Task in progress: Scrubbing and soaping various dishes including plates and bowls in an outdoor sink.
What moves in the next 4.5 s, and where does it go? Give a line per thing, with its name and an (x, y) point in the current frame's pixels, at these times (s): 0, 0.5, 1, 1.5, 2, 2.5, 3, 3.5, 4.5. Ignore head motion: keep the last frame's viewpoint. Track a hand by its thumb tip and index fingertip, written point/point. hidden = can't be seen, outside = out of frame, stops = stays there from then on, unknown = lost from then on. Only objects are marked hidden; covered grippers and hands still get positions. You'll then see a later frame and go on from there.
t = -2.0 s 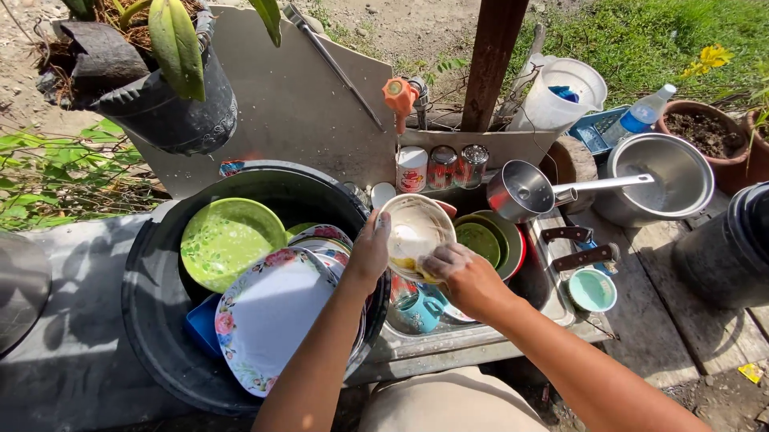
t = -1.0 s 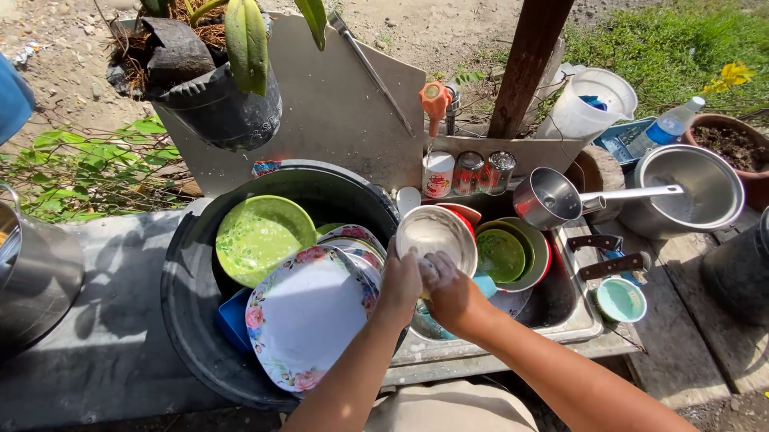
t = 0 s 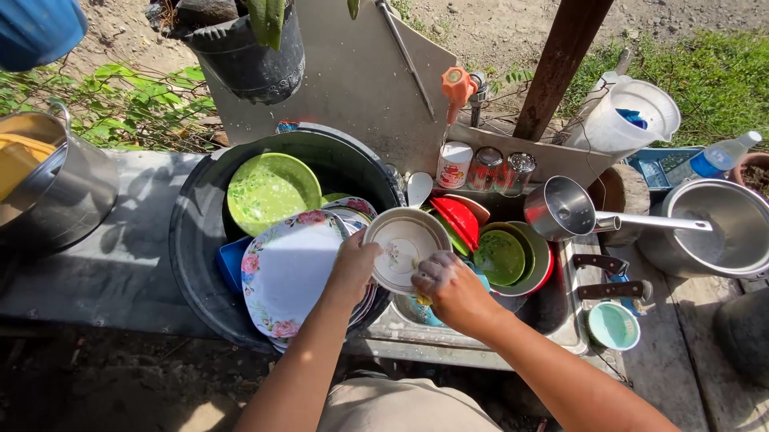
cream bowl: (406, 248) (367, 242) (278, 190) (280, 202) stops
yellow scrubbing sponge: (424, 295) (371, 286) (425, 245) (520, 267) (512, 261) (501, 253) (601, 299) (611, 312) (405, 194)
small green bowl: (497, 257) (497, 257) (497, 257) (497, 257) (503, 239) (428, 228) (411, 246) (454, 158) (418, 214)
left hand: (379, 248)/(380, 229) (342, 248)/(345, 231) (270, 204)/(250, 194) (322, 245)/(306, 215) (382, 265)/(384, 250) (407, 232)/(413, 233) (385, 240)/(394, 240) (436, 165)/(442, 160) (392, 208)/(390, 206)
right hand: (430, 292)/(414, 277) (375, 293)/(360, 276) (404, 239)/(412, 231) (512, 266)/(528, 258) (523, 247)/(525, 243) (481, 242)/(482, 255) (605, 312)/(607, 297) (622, 312)/(626, 305) (410, 221)/(405, 202)

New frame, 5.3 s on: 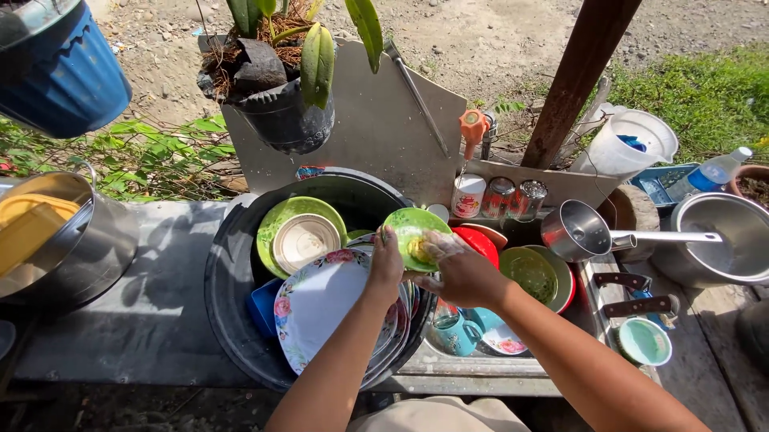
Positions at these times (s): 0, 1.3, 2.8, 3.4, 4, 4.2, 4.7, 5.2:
yellow scrubbing sponge: (423, 248) (420, 279) (405, 218) (397, 233) (387, 252) (414, 203) (413, 238) (411, 206)
small green bowl: (416, 238) (437, 262) (411, 248) (386, 226) (395, 226) (400, 237) (392, 246) (413, 244)
left hand: (388, 223)/(394, 223) (399, 244)/(414, 244) (393, 225)/(410, 231) (345, 211)/(374, 211) (351, 208)/(384, 216) (364, 214)/(390, 221) (350, 220)/(378, 218) (393, 233)/(402, 246)
right hand: (415, 279)/(415, 247) (418, 292)/(405, 270) (410, 222)/(411, 204) (390, 253)/(380, 232) (399, 256)/(391, 233) (420, 209)/(416, 187) (416, 247)/(401, 222) (409, 205)/(398, 209)

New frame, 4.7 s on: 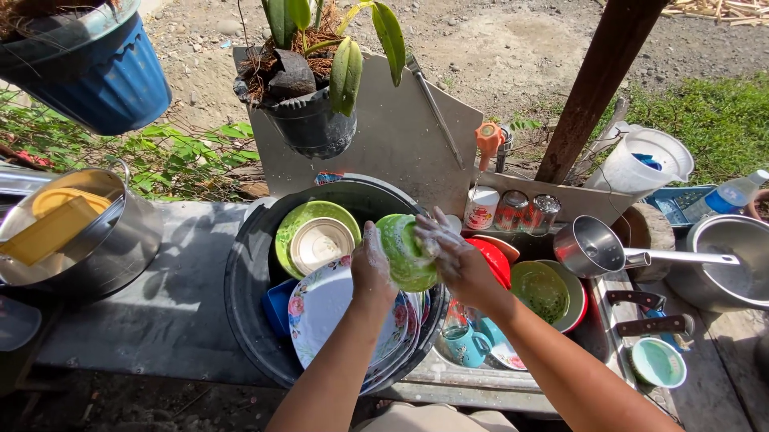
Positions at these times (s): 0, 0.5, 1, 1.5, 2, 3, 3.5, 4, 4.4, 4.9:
yellow scrubbing sponge: (428, 244) (426, 213) (418, 222) (402, 218) (358, 206) (479, 284) (540, 324) (646, 351) (641, 328) (458, 244)
small green bowl: (406, 252) (427, 250) (395, 253) (406, 245) (339, 221) (317, 242) stops
larger green patterned bowl: (538, 292) (538, 292) (538, 292) (538, 292) (538, 292) (529, 284) (512, 276) (483, 272) (469, 267) (447, 262)
left hand: (367, 224)/(393, 224) (409, 238)/(416, 252) (355, 228)/(378, 227) (408, 247)/(406, 262) (368, 282)/(355, 256) (473, 299)/(469, 289) (500, 288)/(495, 285) (462, 282)/(468, 280) (446, 271)/(450, 271) (414, 243)/(424, 240)
right hand: (431, 253)/(416, 227) (425, 212)/(413, 216) (421, 223)/(405, 221) (408, 217)/(399, 224) (357, 213)/(357, 198) (550, 293)/(566, 289) (554, 297)/(553, 306) (628, 354)/(638, 339) (657, 326)/(655, 316) (457, 253)/(454, 241)

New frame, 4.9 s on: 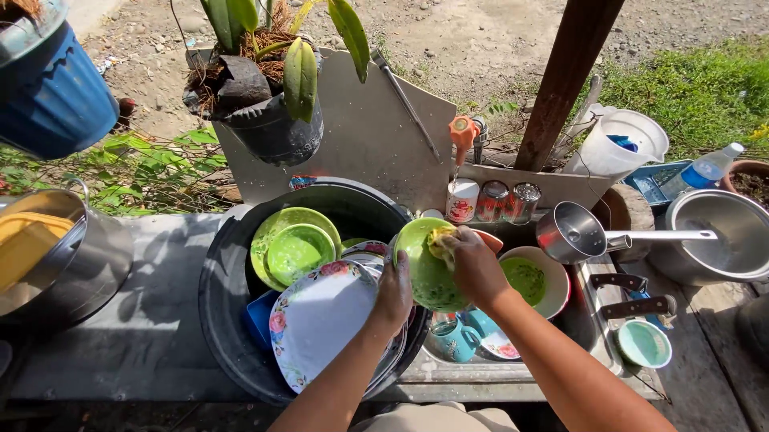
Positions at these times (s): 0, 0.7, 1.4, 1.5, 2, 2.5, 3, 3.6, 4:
yellow scrubbing sponge: (442, 244) (456, 211) (443, 237) (420, 221) (392, 257) (410, 260) (400, 274) (400, 278) hidden
larger green patterned bowl: (433, 263) (463, 196) (430, 238) (442, 236) (399, 238) (396, 241) (412, 243) (405, 246) (400, 246)
left hand: (397, 246)/(408, 241) (432, 194)/(442, 196) (401, 224)/(410, 227) (403, 229)/(414, 229) (360, 232)/(373, 226) (361, 234)/(371, 232) (382, 249)/(389, 248) (378, 249)/(387, 249) (372, 248)/(381, 242)
right hand: (442, 253)/(438, 240) (461, 221)/(462, 218) (440, 244)/(441, 223) (410, 228)/(419, 210) (399, 302)/(397, 261) (420, 277)/(403, 267) (392, 294)/(385, 271) (388, 294)/(394, 279) (388, 292)/(381, 268)

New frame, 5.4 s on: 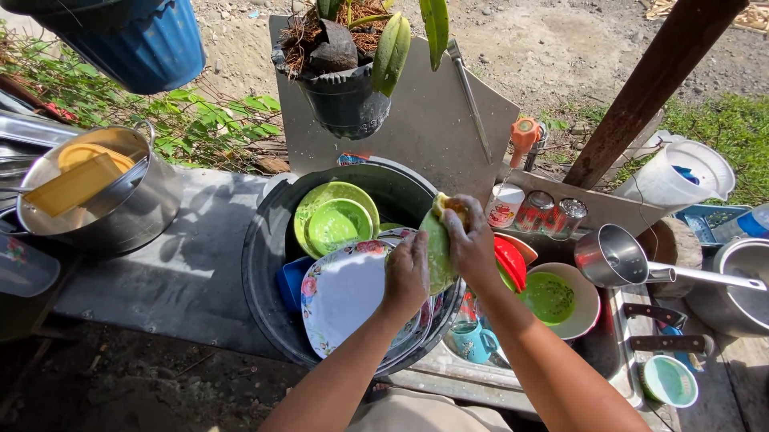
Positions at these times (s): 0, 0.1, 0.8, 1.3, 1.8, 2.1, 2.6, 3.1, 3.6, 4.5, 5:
yellow scrubbing sponge: (453, 211) (444, 207) (437, 217) (432, 224) (425, 217) (421, 213) (428, 222) (429, 247) (463, 245) (459, 207) (423, 220)
larger green patterned bowl: (440, 248) (436, 244) (429, 257) (438, 263) (431, 237) (446, 262) (440, 266) (417, 255) (441, 277) (434, 249) (411, 243)
left hand: (423, 232)/(429, 240) (420, 228)/(425, 238) (414, 229)/(428, 242) (417, 230)/(430, 241) (405, 216)/(421, 220) (415, 230)/(422, 225) (414, 230)/(430, 249) (384, 225)/(410, 232) (411, 249)/(428, 259) (399, 233)/(417, 254) (423, 257)/(420, 270)
right hand: (448, 213)/(449, 204) (445, 211)/(441, 194) (424, 249)/(421, 229) (441, 221)/(435, 208) (421, 251)/(418, 231) (427, 222)/(428, 211) (433, 233)/(434, 215) (438, 254)/(436, 222) (459, 232)/(449, 227) (465, 212)/(444, 207) (422, 226)/(416, 212)

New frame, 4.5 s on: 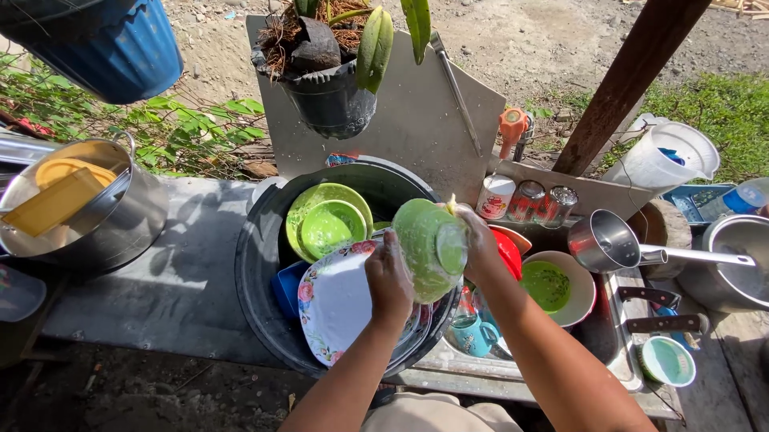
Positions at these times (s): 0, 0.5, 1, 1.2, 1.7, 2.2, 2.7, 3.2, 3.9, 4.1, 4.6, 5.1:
yellow scrubbing sponge: (453, 208) (419, 221) (434, 208) (407, 195) (387, 213) (549, 319) (660, 343) (676, 359) (593, 283) (550, 213) (504, 222) (525, 216)
small green bowl: (333, 229) (333, 229) (337, 227) (350, 232) (329, 217) (336, 227) stops
larger green patterned bowl: (430, 250) (407, 245) (392, 213) (377, 197) (350, 218) (334, 230) stops
small green bowl: (542, 288) (542, 288) (542, 288) (542, 288) (542, 288) (542, 288) (542, 288) (538, 286) (492, 197) (485, 196) (496, 226) (524, 253)
left hand: (396, 236)/(414, 256) (420, 259)/(418, 271) (342, 235)/(315, 217) (329, 231)/(324, 224) (312, 231)/(300, 221) (412, 292)/(406, 271) (537, 326)/(533, 313) (556, 313)/(553, 304) (466, 199)/(471, 195) (460, 198)/(464, 196) (491, 226)/(493, 231) (512, 234)/(510, 251)
right hand: (460, 212)/(438, 209) (418, 228)/(411, 214) (422, 217)/(424, 210) (404, 209)/(402, 185) (372, 216)/(379, 217) (533, 319)/(540, 315) (656, 356)/(659, 342) (682, 361)/(692, 357) (611, 273)/(598, 263) (553, 208)/(552, 201) (511, 223)/(515, 211) (525, 221)/(514, 220)

